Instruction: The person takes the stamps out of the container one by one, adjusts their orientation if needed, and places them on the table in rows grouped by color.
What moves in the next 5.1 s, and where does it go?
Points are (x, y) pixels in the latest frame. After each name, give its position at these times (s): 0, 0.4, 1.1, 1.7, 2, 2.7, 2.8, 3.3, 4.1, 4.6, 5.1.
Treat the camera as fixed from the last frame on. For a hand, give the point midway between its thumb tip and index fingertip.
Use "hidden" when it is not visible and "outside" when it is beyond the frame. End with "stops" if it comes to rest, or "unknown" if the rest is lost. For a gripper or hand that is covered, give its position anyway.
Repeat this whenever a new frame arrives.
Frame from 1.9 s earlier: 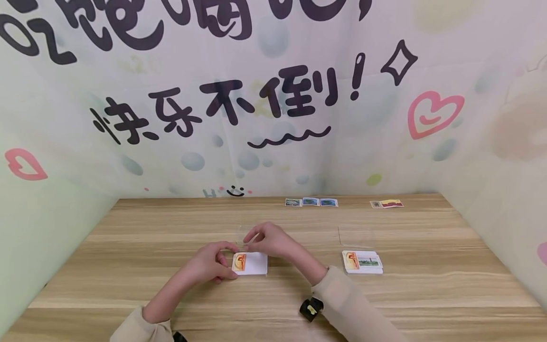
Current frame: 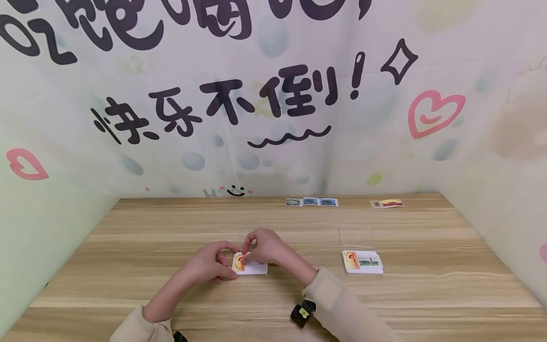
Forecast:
right hand: (243, 259) (244, 258) (247, 255) (248, 253) (249, 253) (248, 251) (248, 252) (248, 252) (249, 250) (251, 254) (251, 255)

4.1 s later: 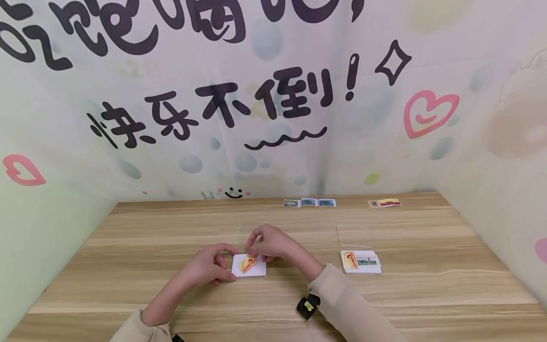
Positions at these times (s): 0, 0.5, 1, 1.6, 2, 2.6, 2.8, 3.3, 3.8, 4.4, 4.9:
orange and yellow stamp: (247, 264) (247, 264) (247, 263) (246, 262) (247, 260) (248, 257) (248, 256) (249, 253) (251, 249) (255, 244) (259, 239)
right hand: (247, 252) (250, 256) (249, 257) (249, 256) (249, 254) (250, 251) (250, 250) (251, 246) (254, 242) (258, 237) (262, 233)

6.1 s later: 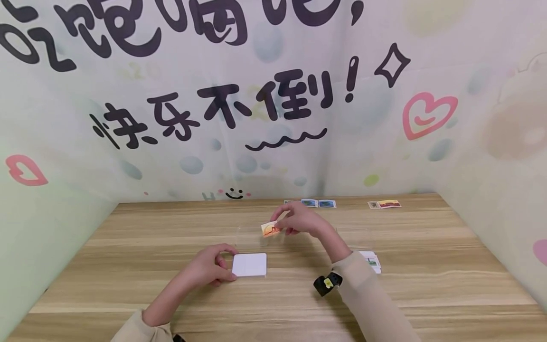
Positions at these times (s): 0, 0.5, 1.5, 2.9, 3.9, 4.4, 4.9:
orange and yellow stamp: (270, 229) (276, 227) (284, 222) (293, 215) (301, 210) (301, 210) (305, 208)
right hand: (274, 224) (279, 222) (286, 217) (296, 212) (304, 207) (305, 207) (309, 205)

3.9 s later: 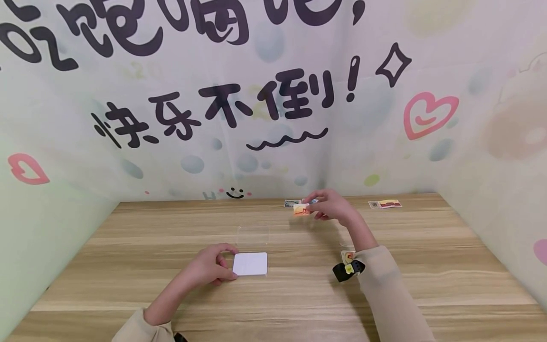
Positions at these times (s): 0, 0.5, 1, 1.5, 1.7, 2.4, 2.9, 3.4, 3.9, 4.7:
orange and yellow stamp: (302, 210) (302, 210) (306, 208) (311, 207) (313, 208) (320, 205) (327, 204) (332, 203) (338, 202) (347, 202)
right hand: (305, 207) (306, 207) (310, 205) (314, 205) (315, 204) (322, 202) (329, 202) (334, 201) (340, 199) (349, 198)

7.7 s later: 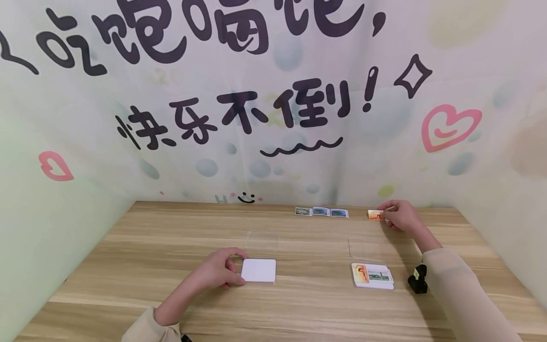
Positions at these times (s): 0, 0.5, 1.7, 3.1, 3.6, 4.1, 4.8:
left hand: (247, 271) (247, 271) (247, 271) (270, 265) (281, 264) (296, 264) (309, 265)
right hand: (380, 213) (379, 214) (378, 215) (377, 211) (375, 212) (373, 216) (374, 222)

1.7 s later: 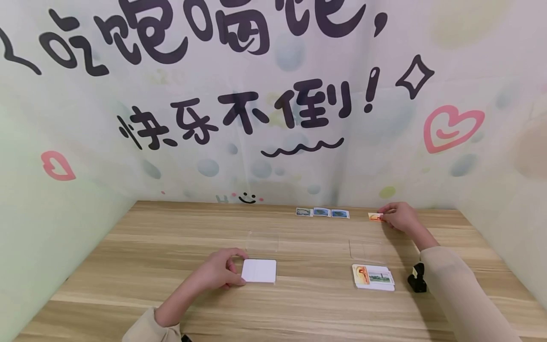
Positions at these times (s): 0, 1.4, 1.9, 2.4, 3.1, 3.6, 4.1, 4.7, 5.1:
left hand: (247, 271) (270, 265) (281, 265) (296, 264) (310, 266) (321, 268) (334, 270) (342, 272) (346, 270)
right hand: (379, 216) (378, 212) (376, 213) (374, 217) (375, 223) (376, 226) (377, 233) (377, 239) (376, 244)

